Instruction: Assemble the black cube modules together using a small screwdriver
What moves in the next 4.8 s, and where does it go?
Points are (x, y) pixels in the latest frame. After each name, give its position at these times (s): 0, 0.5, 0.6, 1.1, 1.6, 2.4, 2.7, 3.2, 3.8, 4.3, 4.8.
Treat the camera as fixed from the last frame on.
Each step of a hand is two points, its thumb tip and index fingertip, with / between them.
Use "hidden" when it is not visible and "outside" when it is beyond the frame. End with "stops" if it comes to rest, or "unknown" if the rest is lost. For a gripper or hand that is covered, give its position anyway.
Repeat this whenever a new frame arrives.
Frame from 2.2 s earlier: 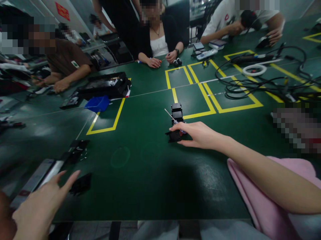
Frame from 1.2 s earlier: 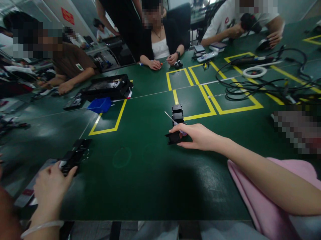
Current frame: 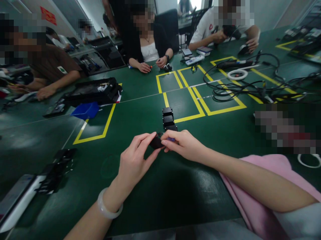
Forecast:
small purple-handled screwdriver: (171, 139) (172, 121) (172, 121) (172, 121) (171, 121) (171, 120) (171, 120) (171, 120) (171, 120) (169, 122) (186, 115)
black cube module: (156, 141) (141, 162) (140, 163) (130, 162) (37, 188) (39, 190) (39, 189) (44, 189) (48, 185) (48, 182) (48, 182)
black cube module: (170, 128) (169, 132) (169, 133) (169, 132) (169, 133) (169, 132) (169, 132) (169, 133) (169, 133) (169, 136) (170, 136)
left hand: (156, 150)/(156, 134) (138, 167)/(148, 155) (139, 168)/(145, 152) (131, 165)/(126, 154) (49, 184)/(30, 182) (49, 185)/(34, 183) (50, 185)/(34, 182) (53, 185)/(39, 181) (58, 186)/(44, 179) (122, 153)/(121, 142) (173, 140)/(173, 130)
right hand: (162, 144)/(162, 146) (173, 138)/(168, 129) (174, 137)/(168, 128) (176, 134)/(170, 130) (176, 134)/(170, 130) (175, 134)/(170, 130) (176, 134)/(170, 130) (176, 134)/(170, 130) (176, 134)/(170, 130) (174, 137)/(168, 133) (181, 114)/(181, 119)

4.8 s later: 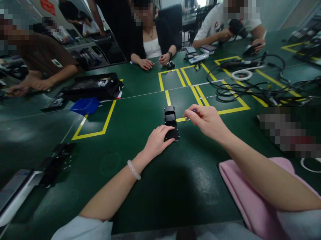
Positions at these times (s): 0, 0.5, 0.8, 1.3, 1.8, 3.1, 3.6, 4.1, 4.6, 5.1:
small purple-handled screwdriver: (191, 114) (185, 124) (185, 125) (182, 131) (182, 131) (182, 130) (181, 130) stops
left hand: (175, 139)/(175, 129) (174, 141)/(176, 131) (174, 141)/(176, 131) (176, 144)/(177, 134) stops
right hand: (185, 113)/(185, 118) (178, 124)/(181, 126) (177, 125)/(181, 127) (178, 128)/(185, 129) (179, 130)/(182, 129) (180, 128)/(182, 127) (178, 130)/(178, 128) (174, 133)/(179, 134) (178, 129)/(180, 129) (177, 129)/(180, 129)

